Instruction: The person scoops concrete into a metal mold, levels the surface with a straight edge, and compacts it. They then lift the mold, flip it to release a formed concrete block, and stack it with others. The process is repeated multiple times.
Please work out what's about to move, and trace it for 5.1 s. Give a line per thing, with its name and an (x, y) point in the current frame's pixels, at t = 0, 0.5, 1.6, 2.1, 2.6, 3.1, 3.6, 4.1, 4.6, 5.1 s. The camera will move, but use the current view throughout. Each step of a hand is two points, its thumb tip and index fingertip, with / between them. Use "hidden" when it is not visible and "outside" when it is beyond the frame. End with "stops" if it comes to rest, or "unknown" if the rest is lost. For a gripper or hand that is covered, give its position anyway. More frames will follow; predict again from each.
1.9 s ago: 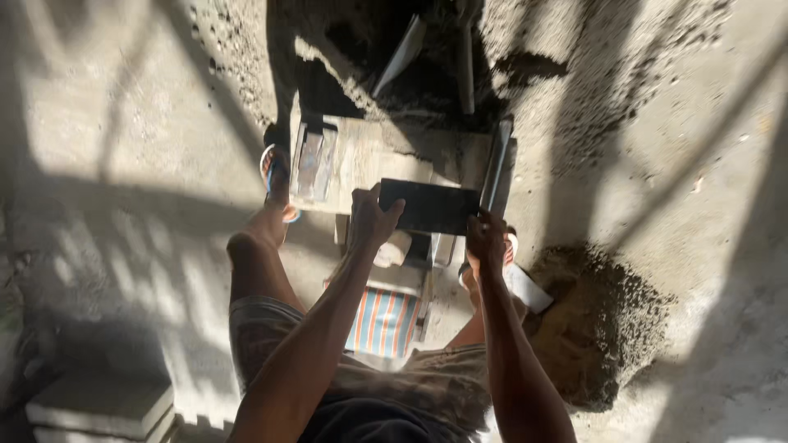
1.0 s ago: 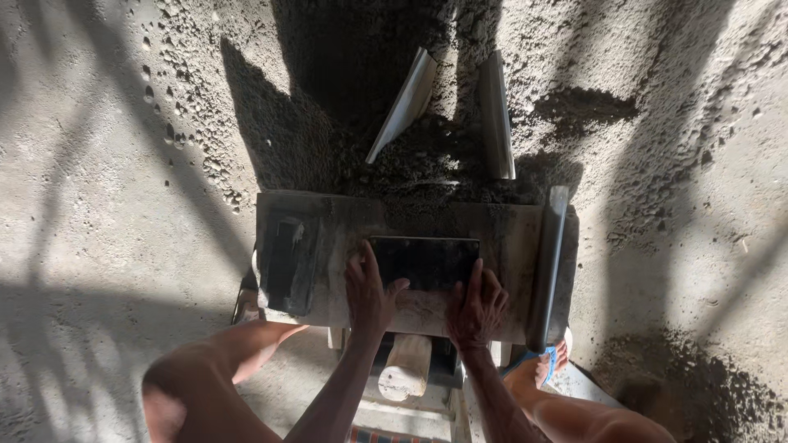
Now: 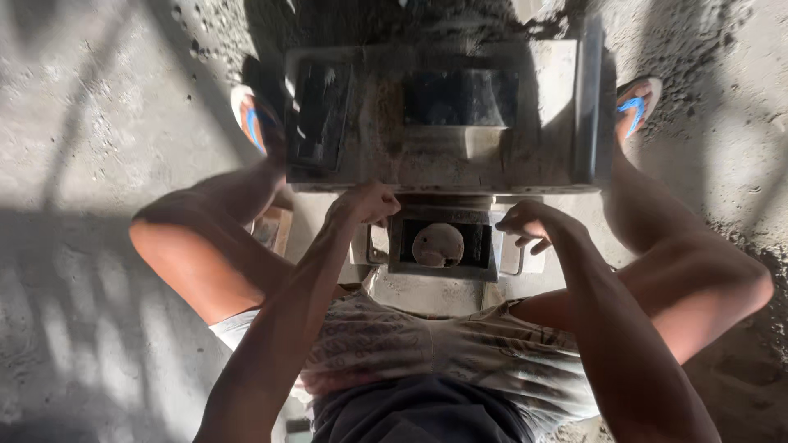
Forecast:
metal block mold with handles: (443, 244) (447, 254) (469, 89) stops
left hand: (394, 220)/(398, 222) (380, 234)/(378, 241) outside outside outside outside/(406, 2) outside outside (446, 13)/(450, 9) (395, 44)/(386, 23)
right hand: (495, 234)/(503, 233) (520, 259)/(520, 257) outside outside outside outside/(502, 9) outside outside (606, 18)/(570, 6) (573, 18)/outside

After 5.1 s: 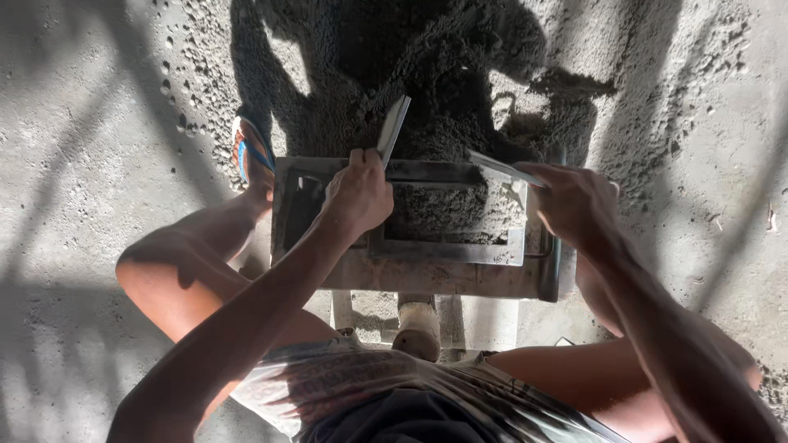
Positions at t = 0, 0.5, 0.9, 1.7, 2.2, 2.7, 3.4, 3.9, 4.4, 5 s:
metal scoop blade: (393, 132) (408, 173) (473, 197) (396, 80) (415, 93) stops
metal scoop blade: (505, 170) (488, 178) (443, 255) (557, 77) (519, 95) stops
wooden tamper block: (241, 312) (241, 312) (241, 312) (241, 312) (241, 312) (250, 307) (263, 301) (218, 216) (442, 212) (433, 220)
steel pipe: (552, 246) (552, 246) (552, 246) (552, 246) (552, 246) (552, 246) hidden hidden (557, 216) (595, 216)
left hand: (385, 188)/(376, 164) (424, 236)/(403, 211) (436, 206)/(465, 191) (380, 100)/(379, 88) (356, 149)/(354, 146) (336, 190)/(311, 185) (251, 318)/(229, 306) (145, 253)/(131, 226) (502, 244)/(484, 194) (506, 253)/(494, 212)
right hand: (542, 188)/(518, 170) (492, 243)/(494, 202) (498, 252)/(478, 248) (551, 99)/(565, 100) (557, 186)/(560, 181) (587, 227)/(591, 225) (192, 305)/(203, 300) (245, 184)/(251, 181) (545, 219)/(562, 221) (591, 220)/(589, 231)

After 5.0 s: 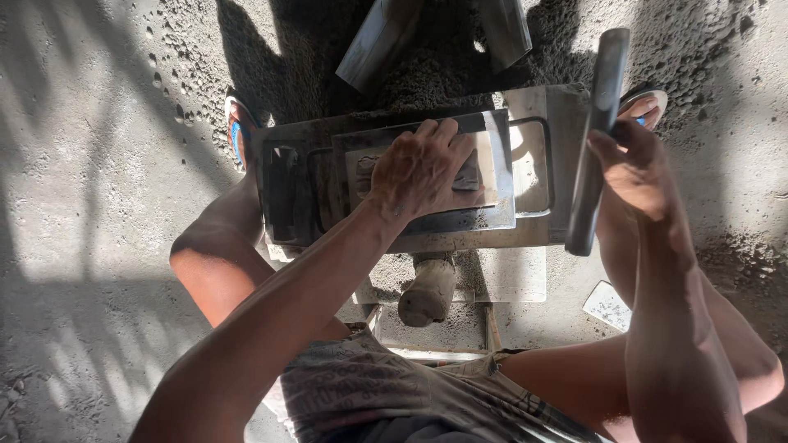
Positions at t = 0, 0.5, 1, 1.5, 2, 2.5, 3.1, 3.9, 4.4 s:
wooden tamper block: (421, 176) (386, 192) (383, 177) (388, 194) (390, 185) (391, 178) (406, 186) (93, 238) (236, 330)
steel pipe: (597, 141) (442, 256) (435, 235) (453, 267) (451, 229) (450, 227) (529, 179) (539, 177) (539, 177)
left hand: (481, 205)/(455, 160) (393, 225)/(364, 145) (387, 227)/(367, 153) (387, 229)/(366, 158) (389, 229)/(367, 161) (391, 228)/(368, 156) (440, 215)/(425, 163) (164, 232)/(122, 202) (255, 315)/(230, 303)
right hand: (593, 148)/(593, 161) (426, 231)/(443, 242) (412, 220)/(416, 252) (409, 223)/(411, 252) (422, 211)/(421, 238) (429, 220)/(426, 248) (535, 204)/(540, 193) (148, 230)/(126, 207) (196, 316)/(189, 315)

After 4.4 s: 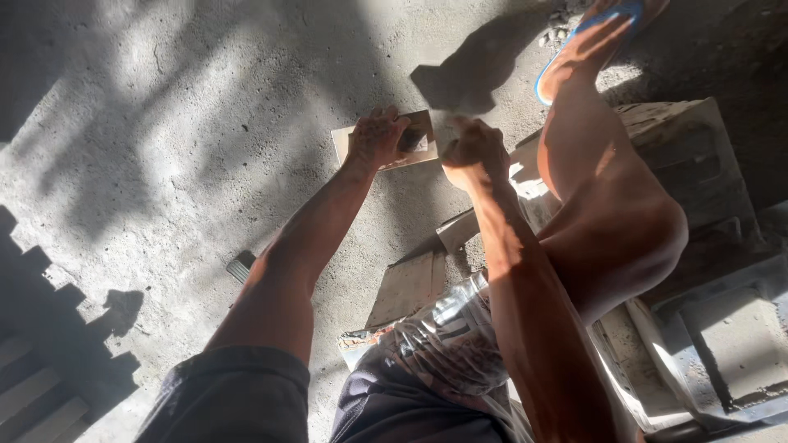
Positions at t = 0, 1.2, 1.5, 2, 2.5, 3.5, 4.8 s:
flat silver metal sheet: hidden hidden outside outside (543, 440) outside (772, 342)
left hand: (414, 158)/(413, 119) outside outside outside outside outside outside
right hand: (468, 145)/(451, 124) outside outside outside outside/(541, 440) outside outside

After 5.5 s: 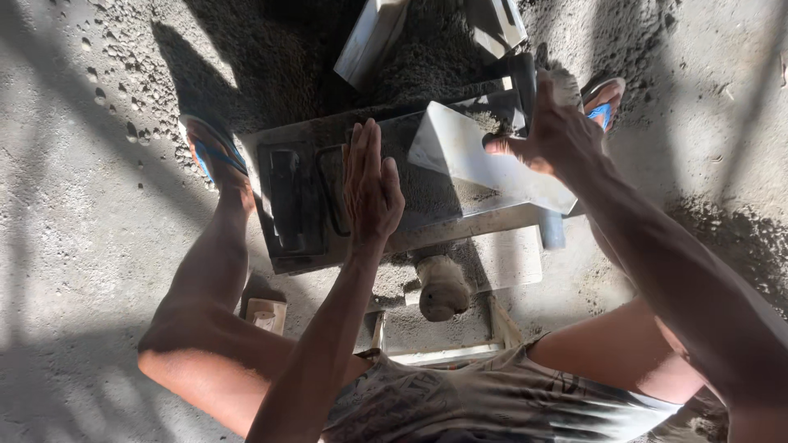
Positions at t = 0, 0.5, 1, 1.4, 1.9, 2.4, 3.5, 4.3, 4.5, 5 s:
flat silver metal sheet: (490, 160) (469, 103) (437, 161) (391, 196) (494, 166) (503, 130) (431, 176) outside (770, 391) (715, 384)
left hand: (392, 171)/(379, 137) (374, 174)/(372, 137) (321, 191)/(325, 149) (302, 197)/(306, 154) (391, 170)/(385, 137) (390, 170)/(381, 135) (314, 160)/(363, 107) (765, 368)/(778, 363) outside (729, 210)/(716, 201)
right hand: (493, 160)/(542, 83) (495, 114)/(505, 105) (450, 178)/(469, 169) (407, 212)/(430, 180) (512, 178)/(548, 134) (525, 140)/(532, 128) (459, 219)/(458, 183) outside (757, 418)/(778, 402) (776, 246)/(772, 223)

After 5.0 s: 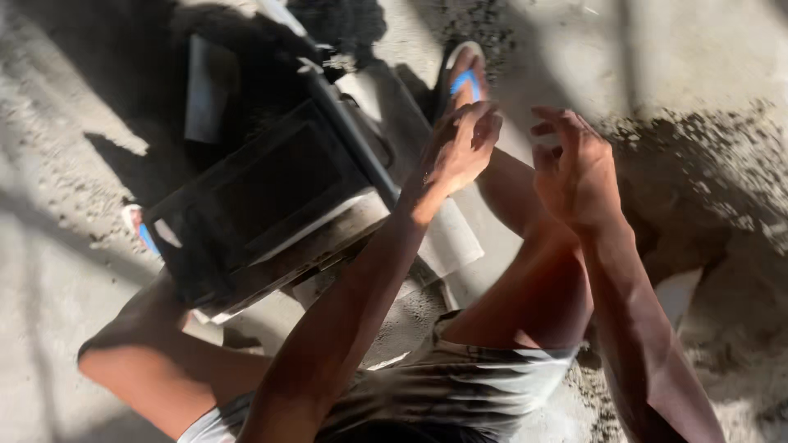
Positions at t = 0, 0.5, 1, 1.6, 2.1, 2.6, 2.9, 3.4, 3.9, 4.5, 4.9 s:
steel pipe: (351, 138) (351, 138) (389, 148) (382, 149) (394, 190) (322, 196) (292, 184) (325, 208) (325, 212) (309, 199) (331, 212)
dark press lid with handle: (185, 256) (185, 246) (188, 221) (295, 181) (289, 180) (278, 189) (277, 192) (281, 184) (284, 182) (285, 192) (290, 181)
left hand: (504, 136)/(499, 131) (193, 238)/(167, 251) (193, 225)/(163, 214) (315, 197)/(290, 167) (321, 191)/(294, 146) (287, 231)/(242, 177) (289, 239)/(246, 184) (284, 234)/(242, 182) (285, 232)/(243, 180) stops
right hand: (548, 156)/(541, 136) (236, 224)/(226, 203) (390, 156)/(408, 160) (379, 150)/(391, 159) (388, 177)/(402, 161) (267, 196)/(289, 201) (238, 220)/(271, 231) (270, 196)/(291, 224) (271, 202)/(294, 229) (243, 195)/(280, 219) (279, 202)/(304, 228)

